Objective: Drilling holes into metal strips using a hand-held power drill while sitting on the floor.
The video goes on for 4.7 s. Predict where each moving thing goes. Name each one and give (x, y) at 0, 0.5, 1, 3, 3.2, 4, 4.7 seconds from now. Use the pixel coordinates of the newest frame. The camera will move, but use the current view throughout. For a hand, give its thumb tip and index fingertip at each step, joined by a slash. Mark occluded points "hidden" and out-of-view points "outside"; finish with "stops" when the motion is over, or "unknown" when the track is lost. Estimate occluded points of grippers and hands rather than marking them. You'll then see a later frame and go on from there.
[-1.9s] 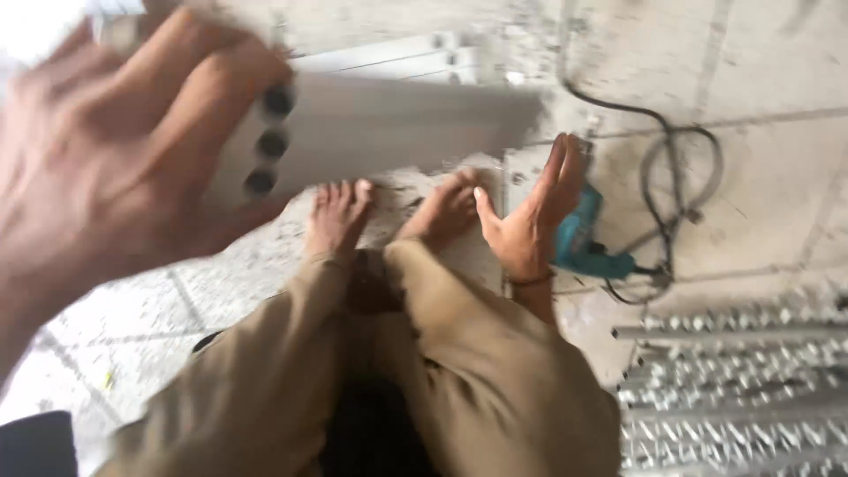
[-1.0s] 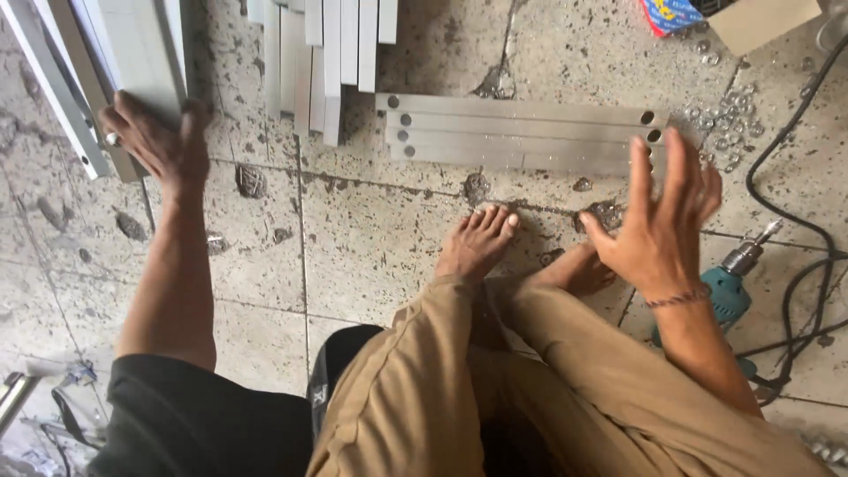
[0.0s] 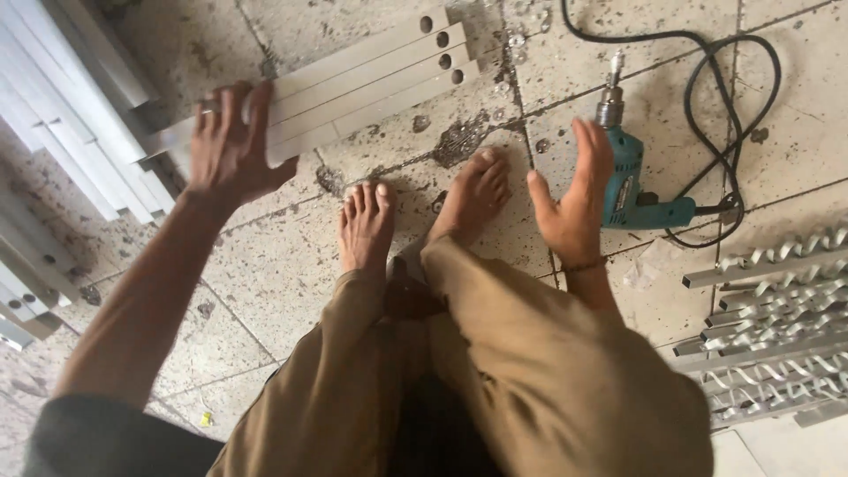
bundle of drilled metal strips: (318, 99) (342, 64) (382, 6) hidden hidden hidden hidden
aluminium strip: hidden hidden hidden hidden (80, 36) (360, 136) (502, 11)
right hand: (534, 173)/(576, 123) (529, 222)/(564, 188) (539, 243)/(574, 209) (482, 213)/(505, 186) (501, 222)/(524, 197) (421, 171)/(410, 131) (563, 94)/(564, 61)

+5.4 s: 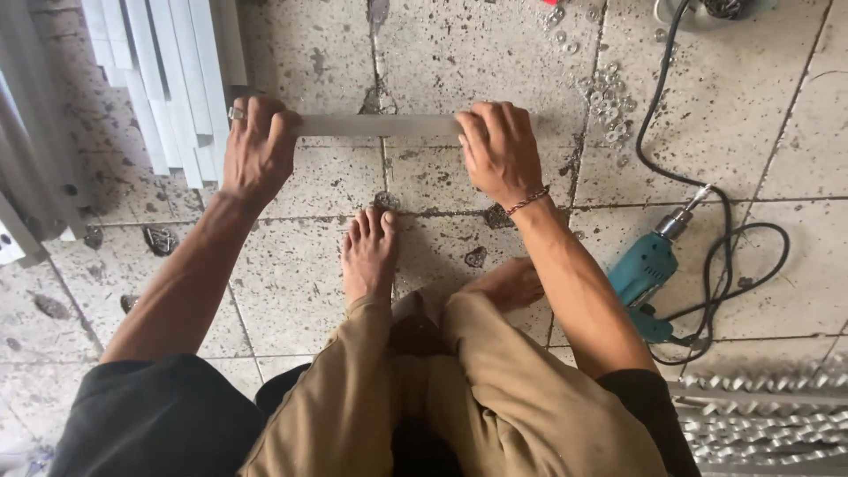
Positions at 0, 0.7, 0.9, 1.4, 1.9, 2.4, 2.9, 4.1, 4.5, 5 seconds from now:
aluminium strip: (380, 126) (375, 96) (392, 85) stops
aluminium strip: hidden hidden hidden (211, 63) (437, 137) (414, 128) (403, 119) (389, 105) stops
aluminium strip: hidden hidden hidden (187, 70) (421, 154) (394, 147) (394, 147) (392, 144) (395, 139) (395, 123)
aluminium strip: hidden hidden hidden (165, 90) (415, 170) (406, 174) stops
aluminium strip: hidden hidden hidden (134, 95) (406, 182) (392, 186) stops
left hand: (289, 120)/(294, 123) (292, 67)/(243, 14) unknown
right hand: (465, 127)/(460, 112) (464, 117)/(484, 66) (455, 150)/(481, 106) (468, 158)/(497, 108) (537, 202)/(569, 169) (566, 149)/(567, 111) (555, 120)/(550, 132) (539, 152)/(546, 152) (545, 113)/(549, 130) (542, 132)/(551, 117)

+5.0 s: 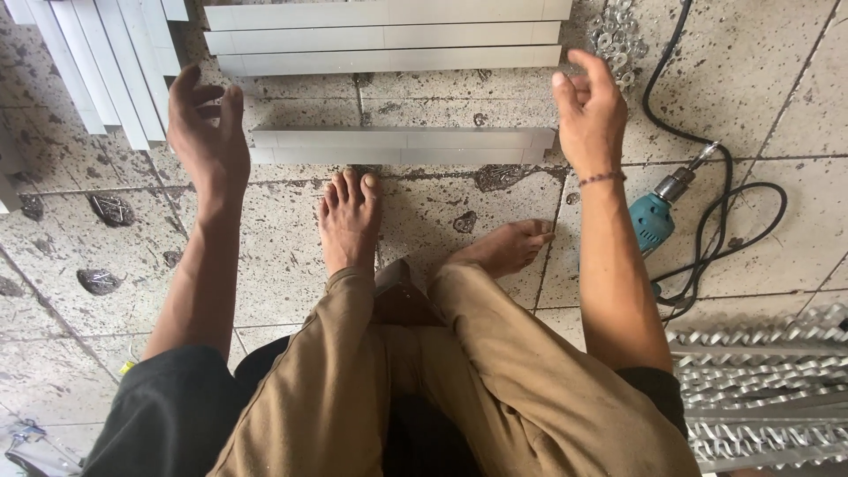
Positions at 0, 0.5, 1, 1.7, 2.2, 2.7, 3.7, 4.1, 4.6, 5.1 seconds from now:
aluminium strip: (388, 61) (388, 61) (388, 61) (388, 61) (388, 61) (388, 61) (388, 61) (388, 61) (388, 61) (431, 70)
aluminium strip: (404, 138) (403, 126) (401, 78) stops
aluminium strip: (398, 156) (404, 145) (411, 109) (409, 97) stops
pair of aluminium strips: hidden hidden hidden hidden (176, 37) (56, 35) (432, 134) (425, 130) (411, 122) (416, 128)
left hand: (235, 91)/(201, 69) (257, 136)/(250, 125) (276, 127)/(207, 83) (199, 30)/outside outside outside (311, 161)/(261, 117) (313, 175)/(254, 131) (305, 155)/(242, 116) (498, 45)/outside
right hand: (556, 78)/(567, 60) (559, 139)/(559, 122) (560, 111)/(577, 80) (554, 148)/(563, 126) (557, 155)/(563, 131) (560, 141)/(565, 119) (575, 144)/(598, 120) (531, 143)/(563, 109) (548, 143)/(591, 98) (458, 149)/(470, 107)

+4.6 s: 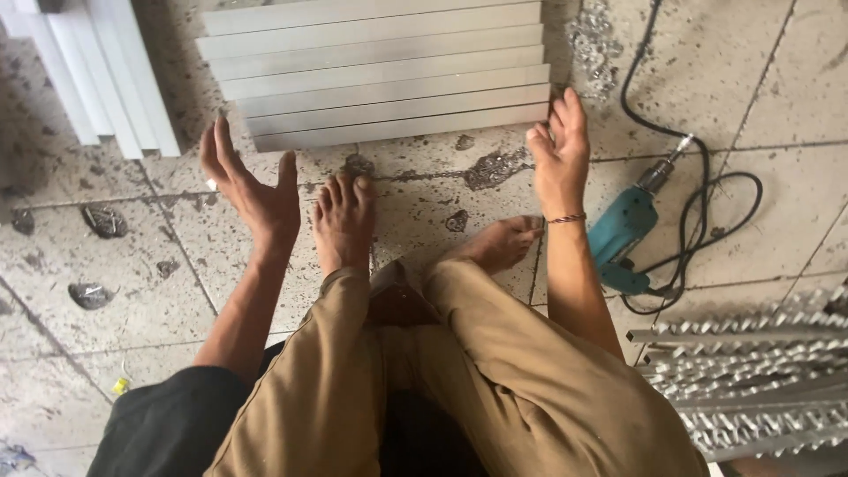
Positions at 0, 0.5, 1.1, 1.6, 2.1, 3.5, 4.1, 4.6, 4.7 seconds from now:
teal power drill: (621, 227) (621, 227) (621, 227) (621, 227) (621, 227) (627, 264) (556, 252) (554, 259) (547, 259)
aluminium strip: (371, 8) (372, 20) (399, 32) (383, 52) (386, 89) stops
aluminium strip: (368, 30) (361, 45) (391, 54) (377, 73) (384, 107) stops
aluminium strip: (375, 52) (417, 66) (390, 75) (378, 93) (384, 124) stops
aluminium strip: (380, 72) (380, 72) (382, 95) (378, 109) (384, 140) stops
aluminium strip: (391, 90) (391, 90) (392, 113) (385, 125) (388, 155) stops
pair of aluminium strips: (398, 119) (402, 126) (391, 136) (388, 149) (392, 176) stops
left hand: (292, 151)/(227, 111) (480, 39)/outside (464, 82)/(470, 14) (447, 108)/(448, 37) unknown
right hand: (532, 135)/(572, 90) (445, 145)/(455, 101) (439, 144)/(433, 108) (433, 170)/(439, 121) (587, 284)/(662, 259) (606, 320)/(639, 251) (504, 275)/(495, 207) (507, 286)/(496, 216) (504, 285)/(497, 219)

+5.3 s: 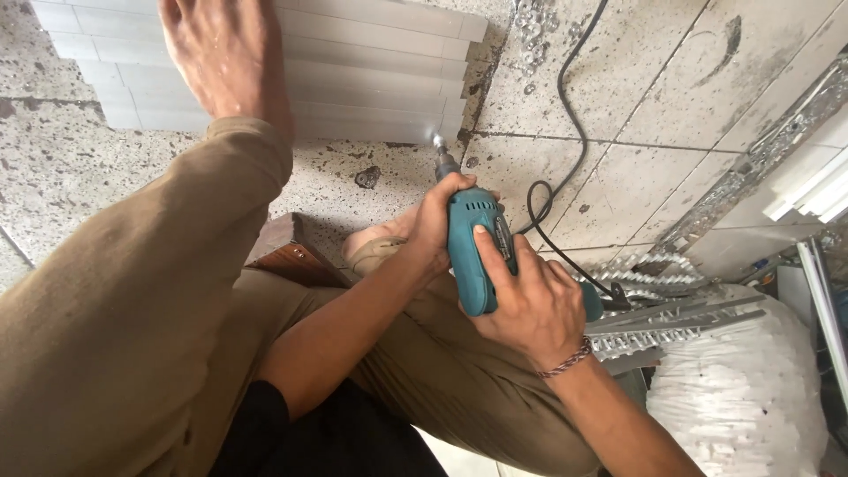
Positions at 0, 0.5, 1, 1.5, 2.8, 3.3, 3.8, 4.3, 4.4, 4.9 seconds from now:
teal power drill: (477, 246) (474, 239) (474, 241) (480, 230) (490, 236) (467, 232) (471, 228) (474, 227) (473, 227) (479, 217)
left hand: (475, 174)/(478, 185) (476, 176)/(483, 187) (473, 175)/(481, 185) (473, 159)/(484, 174) (493, 157)/(497, 165) (467, 157)/(473, 165) (473, 156)/(483, 171) (465, 156)/(484, 166) (463, 154)/(484, 165) (474, 142)/(481, 158)
right hand: (460, 283)/(484, 228) (464, 281)/(479, 228) (464, 279)/(479, 225) (465, 272)/(485, 213) (475, 273)/(503, 212) (456, 269)/(473, 209) (455, 270)/(476, 205) (461, 269)/(476, 207) (460, 268)/(476, 204) (462, 257)/(486, 194)

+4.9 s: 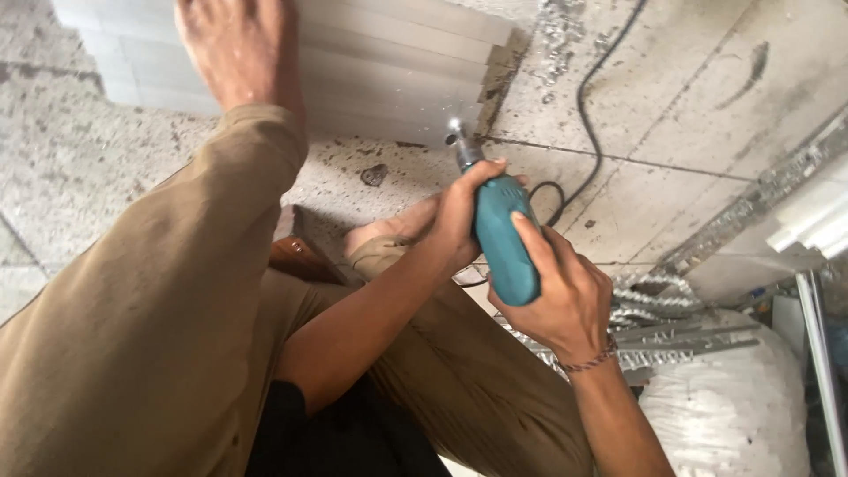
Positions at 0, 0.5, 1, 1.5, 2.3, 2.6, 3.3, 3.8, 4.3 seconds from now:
teal power drill: (505, 236) (518, 243) (515, 247) (506, 238) (491, 230) (489, 228) (507, 229) (523, 240) (525, 235)
left hand: (504, 160)/(508, 175) (517, 166)/(508, 179) (522, 167)/(515, 175) (512, 158)/(504, 168) (488, 154)/(508, 173) (489, 154)/(505, 166) (505, 149)/(508, 162) (537, 158)/(528, 171) (536, 153)/(519, 166)
right hand: (484, 273)/(515, 214) (498, 283)/(532, 224) (494, 286)/(531, 227) (484, 276)/(517, 216) (470, 271)/(496, 207) (470, 270)/(496, 209) (486, 264)/(515, 208) (502, 279)/(541, 217) (500, 276)/(549, 215)

